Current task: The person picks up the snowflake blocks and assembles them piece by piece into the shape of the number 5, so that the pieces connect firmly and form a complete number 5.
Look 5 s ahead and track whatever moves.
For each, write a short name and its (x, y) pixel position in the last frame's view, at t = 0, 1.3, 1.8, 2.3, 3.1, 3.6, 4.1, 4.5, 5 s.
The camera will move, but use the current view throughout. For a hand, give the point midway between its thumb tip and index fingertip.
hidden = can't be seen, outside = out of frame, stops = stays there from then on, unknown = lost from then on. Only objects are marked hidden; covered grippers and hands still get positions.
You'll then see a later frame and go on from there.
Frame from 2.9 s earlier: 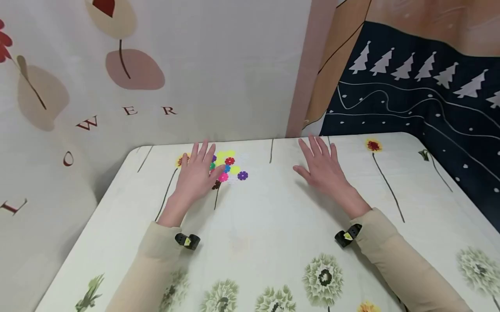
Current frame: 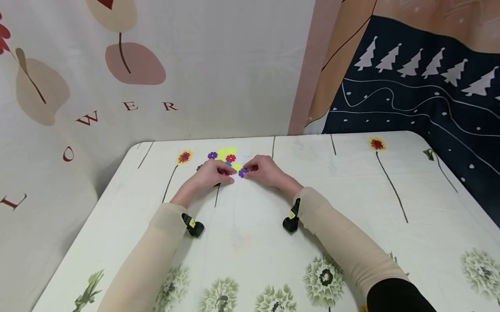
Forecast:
purple snowflake block: hidden (248, 169) (263, 165) (277, 161) (278, 160) (278, 161) (277, 161) stops
white snowflake block: hidden hidden hidden (251, 168) (269, 163) stops

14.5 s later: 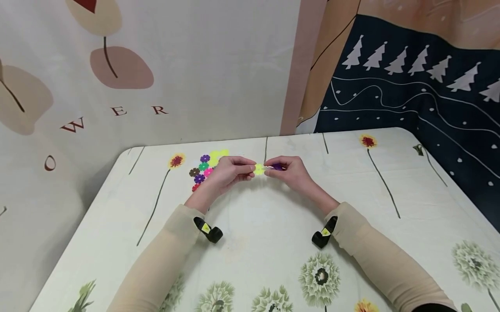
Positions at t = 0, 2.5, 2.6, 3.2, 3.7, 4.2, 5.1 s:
pink snowflake block: hidden hidden (216, 176) (228, 174) (239, 172) (250, 172) (257, 171)

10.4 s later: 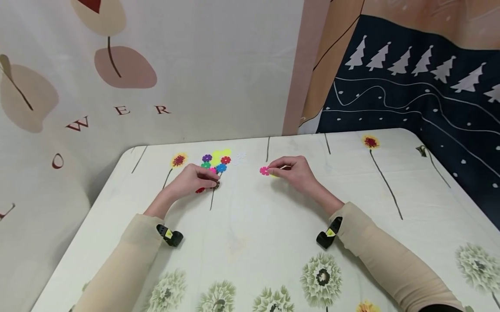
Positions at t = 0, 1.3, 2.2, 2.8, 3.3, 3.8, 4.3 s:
pink snowflake block: (265, 171) (260, 175) (259, 180) (261, 181) (260, 180) (263, 177) (262, 174)
right hand: (259, 170) (253, 176) (252, 181) (254, 181) (254, 181) (254, 178) (254, 175)

